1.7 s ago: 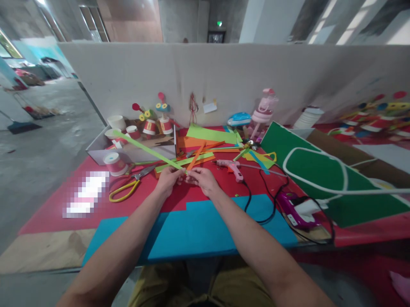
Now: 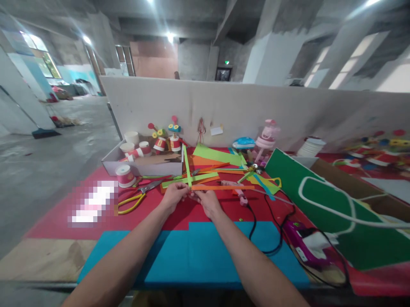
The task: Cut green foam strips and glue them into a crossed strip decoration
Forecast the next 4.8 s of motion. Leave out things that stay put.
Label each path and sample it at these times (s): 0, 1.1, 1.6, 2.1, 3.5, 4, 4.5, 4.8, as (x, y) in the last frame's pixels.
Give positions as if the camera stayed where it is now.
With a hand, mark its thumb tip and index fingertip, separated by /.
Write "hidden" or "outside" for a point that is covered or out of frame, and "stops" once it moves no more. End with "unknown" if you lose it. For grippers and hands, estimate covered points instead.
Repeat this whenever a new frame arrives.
long green foam strip: (187, 166) (190, 167) (202, 173) (211, 176) (231, 196) (175, 201) (151, 182) (156, 175)
long orange foam strip: (221, 188) (153, 179) (156, 171) (173, 162) (184, 164) (198, 165) (200, 166) (202, 162)

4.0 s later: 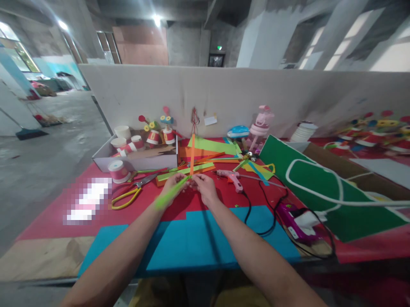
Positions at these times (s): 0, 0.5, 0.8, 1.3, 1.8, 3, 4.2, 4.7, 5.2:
long green foam strip: (172, 193) (145, 175) (149, 168) (152, 166) (150, 166) (156, 162) (173, 155) stops
long orange foam strip: (193, 155) (194, 157) (196, 152) (194, 160) (190, 157) (195, 161) (212, 162) (216, 165) (160, 213)

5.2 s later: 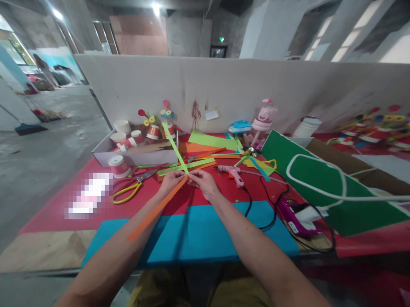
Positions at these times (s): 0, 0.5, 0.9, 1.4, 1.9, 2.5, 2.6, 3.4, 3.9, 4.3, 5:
long green foam strip: (176, 148) (189, 141) (189, 145) (187, 154) (186, 156) (189, 158) (188, 158) (195, 158) (201, 158) (207, 160) (216, 170)
long orange foam strip: (160, 207) (154, 183) (150, 175) (150, 175) (150, 175) (149, 174) (149, 174) (148, 167) (166, 149) (171, 146) (176, 148)

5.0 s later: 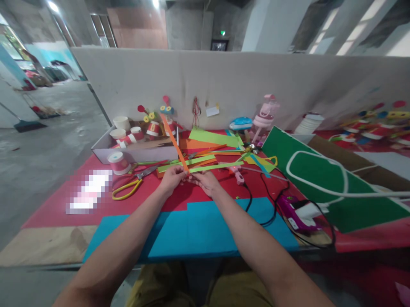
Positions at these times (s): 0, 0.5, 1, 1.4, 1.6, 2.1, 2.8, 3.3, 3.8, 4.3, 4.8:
long green foam strip: (217, 167) (167, 207) (149, 176) (149, 176) (150, 175) (151, 176) (166, 144) (173, 141) (177, 145) (173, 142) (175, 141)
long orange foam strip: (176, 145) (180, 143) (190, 136) (195, 135) (194, 138) (195, 136) (218, 148) (218, 156) (218, 156) (213, 159) (217, 157)
right hand: (189, 172)/(191, 171) (190, 169)/(192, 170) (190, 168)/(191, 168) (190, 169)/(190, 169) (190, 169)/(190, 169) (190, 169)/(191, 170) (189, 170)/(192, 170) (188, 170)/(191, 171) (197, 162)/(200, 167) (234, 149)/(231, 155) (185, 169)/(185, 170)

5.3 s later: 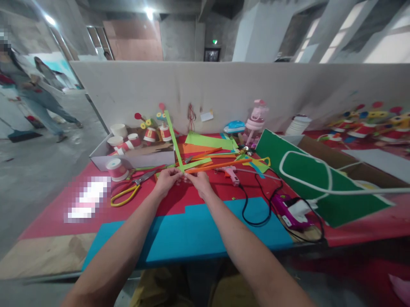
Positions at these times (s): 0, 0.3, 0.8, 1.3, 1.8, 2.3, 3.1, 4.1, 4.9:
long green foam strip: (174, 142) (173, 143) (183, 145) (182, 142) (182, 138) (182, 140) (183, 143) (192, 144) (194, 142)
long orange foam strip: (215, 165) (216, 162) (221, 165) (220, 164) (223, 166) (224, 167) (155, 181) (159, 167) (156, 168)
left hand: (185, 173)/(182, 175) (185, 173)/(182, 176) (189, 168)/(186, 171) (189, 168)/(186, 172) (190, 169)/(186, 171) (190, 169)/(187, 171) (190, 170)/(187, 171) (195, 172)/(193, 173) (190, 169)/(187, 171)
right hand: (183, 173)/(185, 173) (183, 173)/(184, 174) (187, 169)/(188, 170) (189, 168)/(189, 168) stops

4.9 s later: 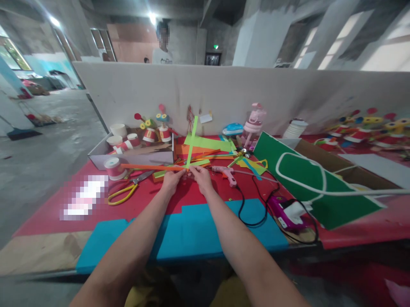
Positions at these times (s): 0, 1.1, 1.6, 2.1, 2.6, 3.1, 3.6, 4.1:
long green foam strip: (192, 142) (195, 141) (196, 144) (202, 146) (212, 155) (214, 155) (211, 159) (210, 155)
long orange foam strip: (154, 167) (154, 167) (157, 164) (159, 164) (170, 158) stops
left hand: (188, 169)/(185, 171) (189, 170)/(186, 171) (189, 171)/(188, 173) (189, 172)/(187, 174) (190, 171)/(184, 173) (189, 169)/(184, 173) (190, 170)/(185, 174) (184, 164)/(186, 162)
right hand: (189, 167)/(188, 169) (187, 169)/(189, 169) (187, 170)/(190, 170) (187, 170)/(191, 171) (187, 170)/(190, 171) (191, 166)/(192, 170) (188, 170)/(189, 172) (184, 176)/(186, 176)

